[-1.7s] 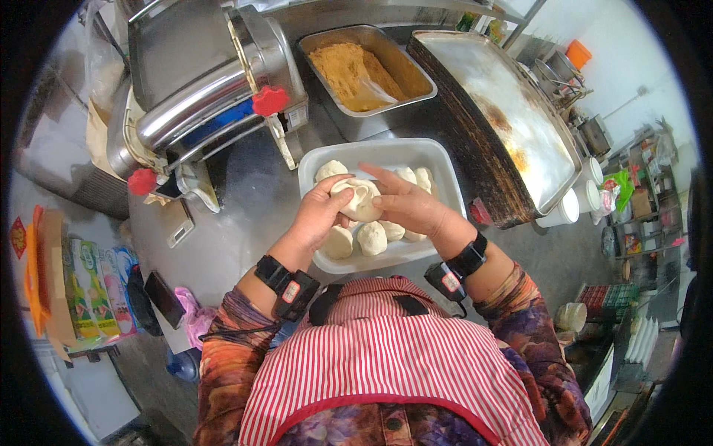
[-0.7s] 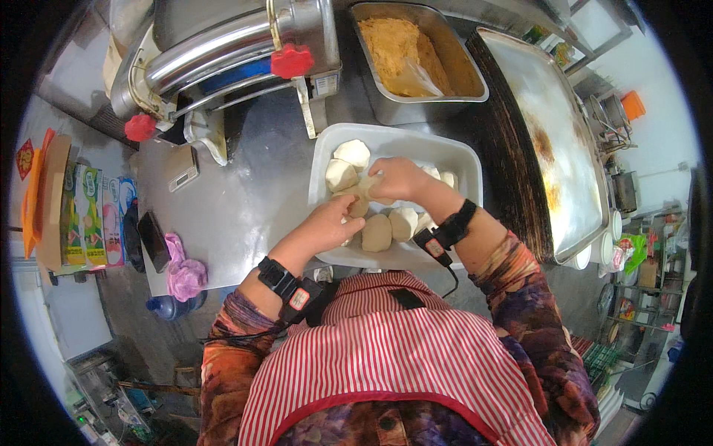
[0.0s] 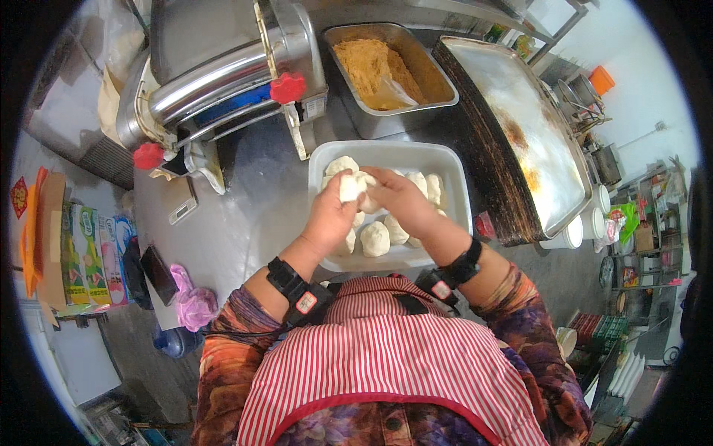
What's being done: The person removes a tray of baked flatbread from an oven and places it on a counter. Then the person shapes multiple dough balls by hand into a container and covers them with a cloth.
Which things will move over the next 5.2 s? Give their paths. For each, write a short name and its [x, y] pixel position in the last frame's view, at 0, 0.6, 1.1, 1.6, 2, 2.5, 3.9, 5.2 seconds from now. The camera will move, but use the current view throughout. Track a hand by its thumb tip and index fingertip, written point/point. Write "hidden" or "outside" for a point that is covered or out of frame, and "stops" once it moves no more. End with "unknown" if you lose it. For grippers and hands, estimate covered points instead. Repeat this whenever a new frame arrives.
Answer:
large white dough ball: [356, 188] [343, 198] [331, 197] [337, 193] [332, 196] [352, 205] [378, 212] [333, 194]
left hand: [360, 194]/[351, 172] [352, 208]/[359, 182] [330, 193]/[343, 176] [335, 194]/[345, 175] [329, 198]/[338, 174] [354, 204]/[360, 187] [377, 214]/[373, 201] [328, 215]/[328, 200]
right hand: [371, 189]/[363, 175] [347, 202]/[339, 176] [335, 213]/[330, 181] [344, 196]/[339, 177] [343, 209]/[340, 175] [365, 203]/[354, 183] [383, 216]/[373, 194] [335, 183]/[344, 177]

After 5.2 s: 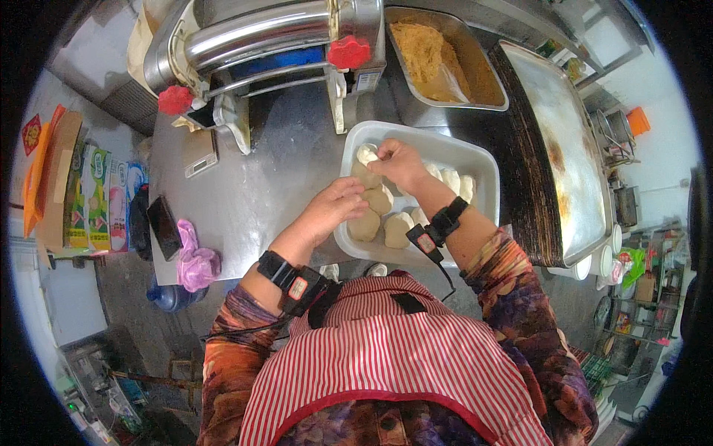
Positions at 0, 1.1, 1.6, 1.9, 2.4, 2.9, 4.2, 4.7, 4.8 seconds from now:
small white dough ball: [368, 155] [366, 166] [285, 175] [280, 180] stops
large white dough ball: [367, 175] [466, 192] [418, 204] [356, 196] [351, 201] [358, 197] [377, 179] [390, 184] [390, 180]
left hand: [358, 196]/[359, 181] [355, 166]/[361, 150] [287, 168]/[289, 151] [359, 189]/[370, 174] [348, 186]/[360, 170] [361, 176]/[376, 172] [378, 172]/[383, 167] [385, 168]/[391, 166] [388, 170]/[391, 162]
right hand: [369, 164]/[378, 159] [488, 190]/[474, 170] [435, 205]/[433, 196] [373, 219]/[384, 180] [364, 197]/[354, 172] [365, 200]/[359, 162] [383, 192]/[378, 148] [407, 180]/[399, 140] [405, 181]/[401, 149]

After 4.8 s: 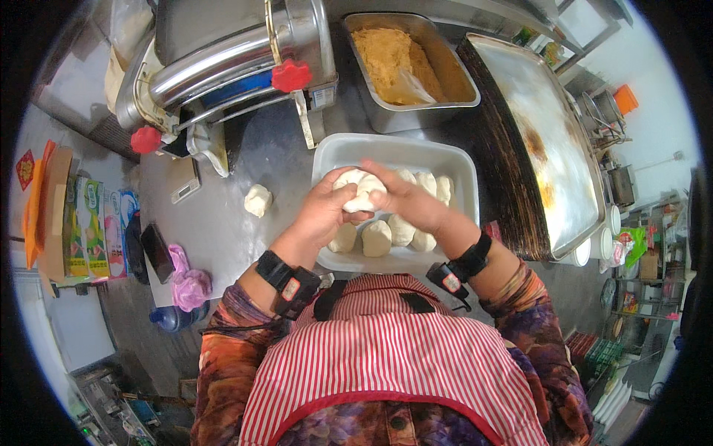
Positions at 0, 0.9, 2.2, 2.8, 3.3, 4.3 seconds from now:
large white dough ball: [359, 191] [359, 159] [346, 167] stops
white dough ball: [352, 208] [352, 208] [344, 218] [337, 201] [328, 201] [322, 215]
left hand: [355, 182]/[360, 173] [310, 190]/[314, 168] [333, 217]/[349, 197] [338, 198]/[341, 181] [321, 196]/[336, 179] [323, 201]/[339, 193]
right hand: [372, 190]/[368, 159] [369, 180]/[357, 154] [365, 206]/[358, 201] [336, 206]/[337, 174] [344, 207]/[338, 186] [327, 228]/[306, 193]

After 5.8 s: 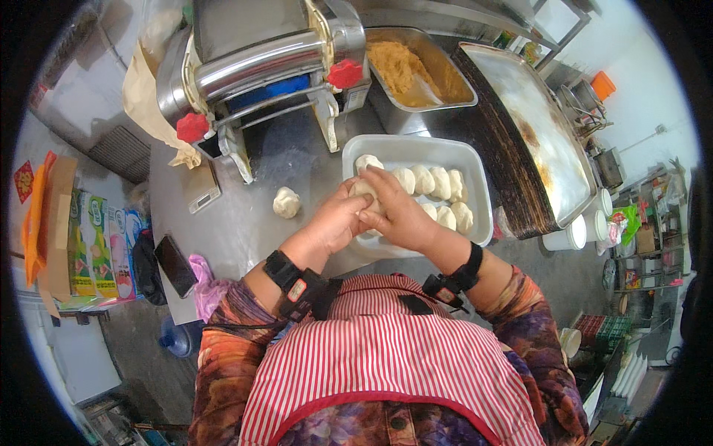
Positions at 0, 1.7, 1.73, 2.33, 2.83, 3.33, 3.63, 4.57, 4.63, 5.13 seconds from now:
white dough ball: hidden [343, 191] [340, 192] [378, 220] [372, 206] [362, 201] [367, 198] [351, 197] [357, 191] [356, 198]
left hand: [366, 190]/[373, 181] [343, 195]/[343, 178] [338, 196]/[337, 179] [381, 218]/[348, 164] [372, 194]/[371, 178] [365, 199]/[365, 175] [364, 192]/[366, 165] [351, 182]/[359, 168] [352, 184]/[366, 176] [354, 182]/[369, 182]
right hand: [372, 209]/[366, 171] [397, 215]/[383, 196] [394, 221]/[378, 205] [378, 208]/[362, 194] [381, 199]/[367, 180] [370, 203]/[362, 166] [372, 192]/[357, 165] [360, 204]/[352, 169] stops

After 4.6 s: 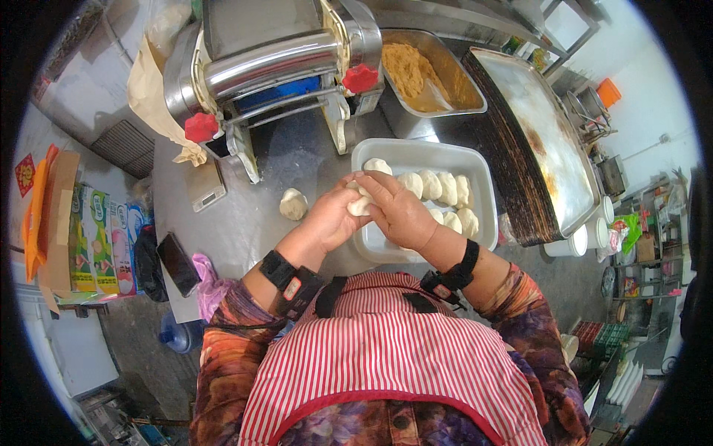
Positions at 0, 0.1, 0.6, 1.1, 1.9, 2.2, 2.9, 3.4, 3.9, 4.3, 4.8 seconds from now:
small white dough ball: [293, 204] [293, 204] [293, 204] [293, 204] [293, 204] [293, 204] [293, 204] [293, 204] [293, 204] [293, 202] [336, 208]
white dough ball: hidden hidden hidden hidden [386, 200] [386, 200] [369, 201] stops
white dough ball: [360, 201] [366, 195] [365, 202] [367, 205] [376, 234] stops
left hand: [360, 186]/[369, 173] [362, 188]/[375, 180] [364, 187]/[378, 186] [367, 190]/[378, 186] [317, 204]/[332, 192] [309, 216]/[324, 208] [349, 235]/[348, 228] [349, 235]/[349, 227] [352, 232]/[354, 226] [292, 206]/[277, 200] [329, 210]/[333, 191]
right hand: [369, 208]/[362, 173] [375, 203]/[365, 172] [374, 208]/[364, 177] [374, 219]/[369, 180] [400, 222]/[387, 203] [415, 194]/[404, 175] [382, 211]/[370, 202] [416, 244]/[400, 234] [422, 241]/[407, 222] [420, 223]/[414, 202] [362, 223]/[361, 185]

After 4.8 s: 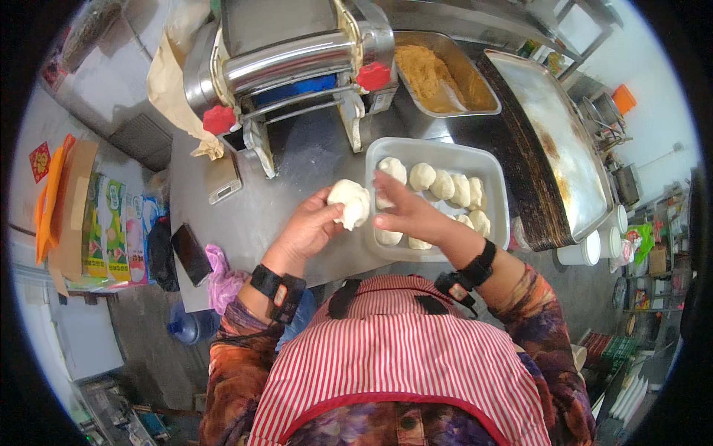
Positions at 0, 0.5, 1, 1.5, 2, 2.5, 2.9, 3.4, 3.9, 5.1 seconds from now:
small white dough ball: [349, 203] [362, 208] [376, 202] [382, 224] [397, 213] [394, 207] [381, 199] [378, 199] hidden [438, 209]
left hand: [342, 205]/[347, 187] [358, 201]/[361, 179] [362, 191]/[380, 186] [390, 198]/[400, 195] [394, 201]/[403, 191] [388, 194]/[404, 175] [385, 192]/[401, 181] [382, 190]/[389, 172] [384, 189]/[396, 176] [409, 186]/[428, 192]
right hand: [374, 218]/[374, 182] [368, 207]/[353, 182] [388, 200]/[373, 186] [386, 237]/[375, 180] [404, 207]/[397, 159] [405, 194]/[395, 178] [385, 207]/[377, 168] [384, 201]/[379, 167] [383, 201]/[373, 175] [435, 203]/[422, 189]

